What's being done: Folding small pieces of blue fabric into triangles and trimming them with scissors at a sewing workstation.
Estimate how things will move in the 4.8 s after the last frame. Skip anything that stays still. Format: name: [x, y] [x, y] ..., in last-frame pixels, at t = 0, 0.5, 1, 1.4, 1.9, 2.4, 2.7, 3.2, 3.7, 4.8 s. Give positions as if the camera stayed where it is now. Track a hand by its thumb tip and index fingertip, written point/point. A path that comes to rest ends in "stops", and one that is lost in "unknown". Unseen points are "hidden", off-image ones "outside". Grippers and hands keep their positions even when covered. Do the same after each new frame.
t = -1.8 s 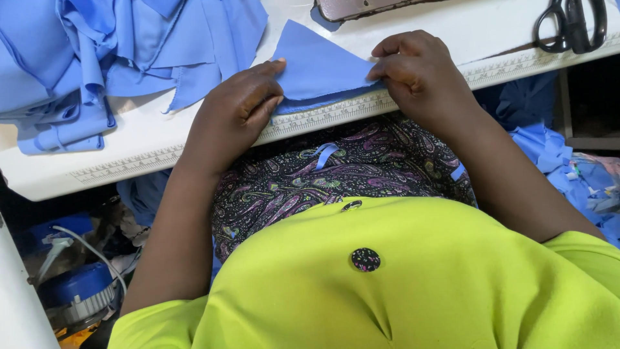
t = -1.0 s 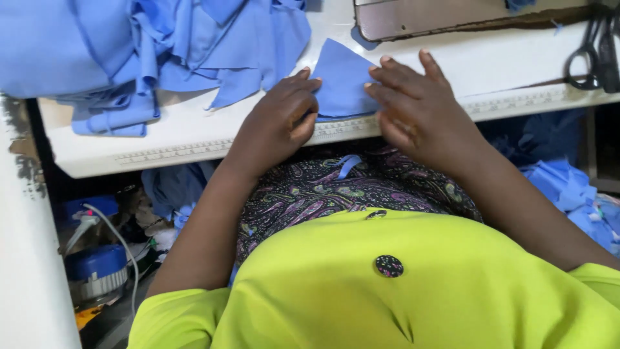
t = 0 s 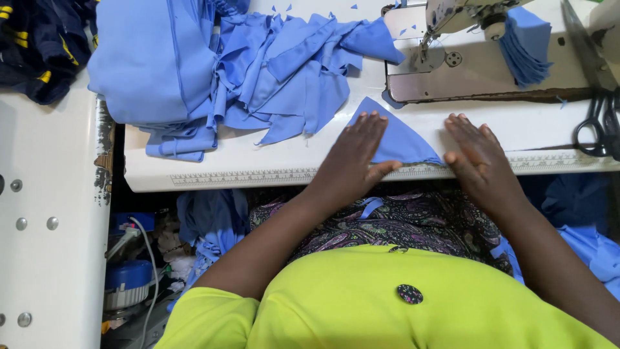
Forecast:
blue fabric triangle: hidden hidden [427, 126] [422, 165] [386, 129] stops
left hand: [398, 166]/[385, 119] [302, 39]/[294, 47] [435, 187]/[449, 158] [389, 178]/[388, 180] [353, 124]/[344, 132] [349, 127]/[353, 122] [350, 134]/[348, 111] [405, 175]/[402, 124] [295, 80]/[287, 74] [384, 182]/[385, 177]
right hand: [450, 150]/[445, 119] [460, 130]/[457, 137] [455, 121]/[452, 118] [437, 166]/[442, 158] [428, 141]/[429, 144] [430, 144]/[430, 150] [424, 146]/[426, 151] [430, 148]/[434, 153] [455, 124]/[456, 137] [407, 165]/[401, 158]

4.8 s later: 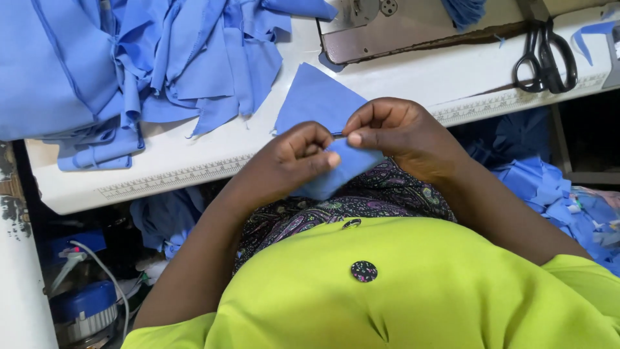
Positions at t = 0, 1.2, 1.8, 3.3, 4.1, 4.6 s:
blue fabric triangle: [341, 167] [332, 162] [325, 98] stops
left hand: [331, 160]/[333, 153] [306, 130]/[315, 126] [276, 113]/[289, 109] [349, 121]/[320, 72] [194, 27]/[194, 36] [341, 120]/[324, 90]
right hand: [352, 137]/[347, 129] [351, 177]/[348, 178] [385, 103]/[372, 105] [326, 154]/[324, 107] [418, 80]/[406, 75] [350, 94]/[337, 90]

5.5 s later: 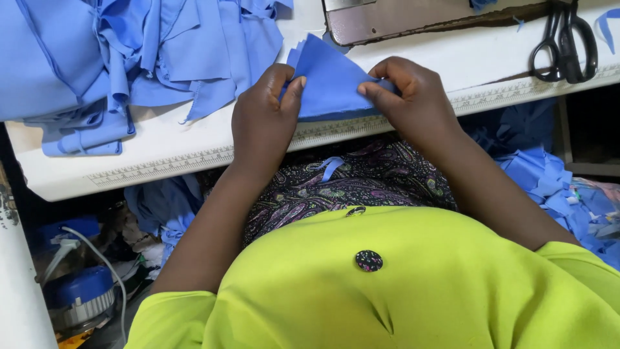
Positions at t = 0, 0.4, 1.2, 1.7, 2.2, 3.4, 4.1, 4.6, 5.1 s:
black-handled scissors: [563, 35] [563, 35] [563, 35] [564, 63] [489, 190] [431, 156] [394, 134] [387, 134] [342, 111]
blue fabric triangle: [329, 82] [323, 85] [343, 93] [343, 93] [322, 88] stops
left hand: [300, 80]/[294, 91] [290, 83]/[283, 91] [365, 130]/[343, 60] [362, 136]/[354, 66] [354, 143]/[361, 114] [348, 140]/[363, 115] [331, 141]/[347, 115] [332, 142]/[345, 116] [332, 147]/[344, 116]
right hand: [363, 87]/[372, 90] [357, 92]/[371, 98] [376, 101]/[396, 92] [544, 85]/[575, 62] [471, 231]/[519, 229] [449, 191]/[466, 200] [406, 185]/[452, 174] [407, 191]/[449, 181] [383, 160]/[394, 158]

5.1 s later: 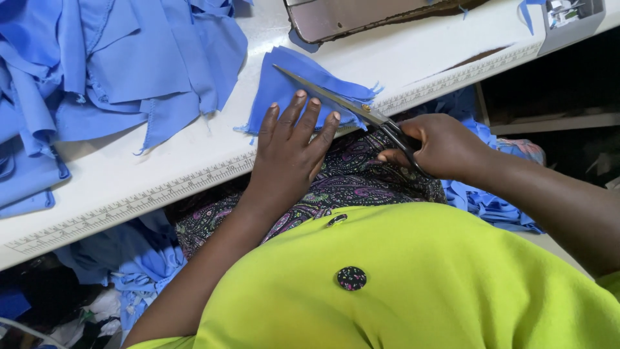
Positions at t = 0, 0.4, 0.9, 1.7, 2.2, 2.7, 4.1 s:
black-handled scissors: [378, 120] [360, 104] [360, 115] [438, 158] [398, 130] [396, 128] [366, 115]
blue fabric triangle: [295, 92] [291, 95] [290, 92] [321, 90] [324, 90] [322, 96] [320, 100]
right hand: [380, 157]/[385, 152] [363, 161]/[396, 144] [364, 152]/[403, 151] [431, 194]/[469, 182] [395, 174]/[436, 165] [394, 184]/[434, 161] [376, 146]/[402, 155]

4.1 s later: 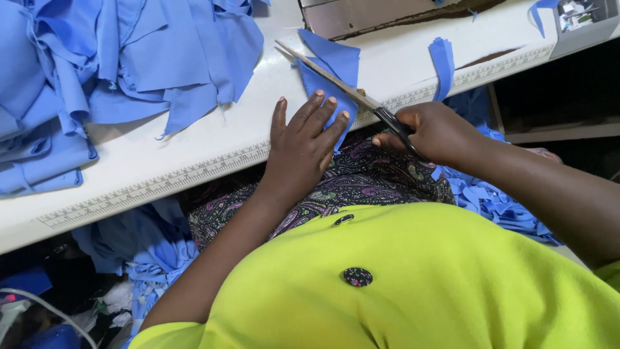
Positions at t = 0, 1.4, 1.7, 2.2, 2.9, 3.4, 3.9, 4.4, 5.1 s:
black-handled scissors: [370, 104] [524, 9] stops
blue fabric triangle: [327, 92] [363, 108] [452, 67] outside outside outside outside outside hidden
blue fabric triangle: hidden hidden hidden hidden hidden hidden hidden outside [342, 152]
left hand: [334, 139]/[347, 117] [335, 87]/[325, 90] [430, 52]/[409, 44] [316, 86]/[306, 66] [314, 86]/[314, 72] [195, 39]/[196, 39] [87, 1]/outside outside [339, 114]/[336, 120]
right hand: [381, 139]/[406, 148] [449, 71]/[450, 53] [429, 82]/[423, 72] outside outside [348, 76]/[355, 44] [353, 77]/[356, 47] [354, 73]/[351, 58] [337, 79]/[336, 80]

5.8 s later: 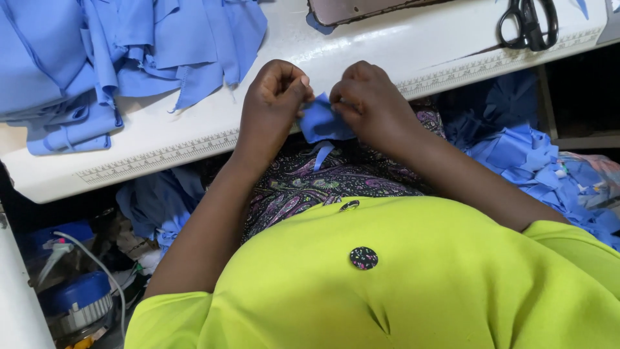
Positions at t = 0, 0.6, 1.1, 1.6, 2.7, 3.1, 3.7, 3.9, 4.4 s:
blue fabric triangle: [323, 120] [315, 144] [307, 132] [311, 125] [323, 66] [359, 51] [289, 53] [288, 49] [298, 55]
left hand: [304, 80]/[305, 84] [314, 109]/[315, 109] [326, 146]/[323, 98] [296, 85]/[301, 85] [273, 70]/[268, 79] [317, 115]/[308, 141] [289, 80]/[283, 81] [297, 81]/[291, 70] [326, 112]/[302, 56]
right hand: [337, 111]/[334, 103] [340, 148]/[356, 138] [321, 133]/[326, 141] [322, 114]/[320, 127] [374, 51]/[374, 47] [393, 3]/[387, 9] [330, 48]/[317, 30] [319, 94]/[315, 83] [327, 105]/[328, 49]

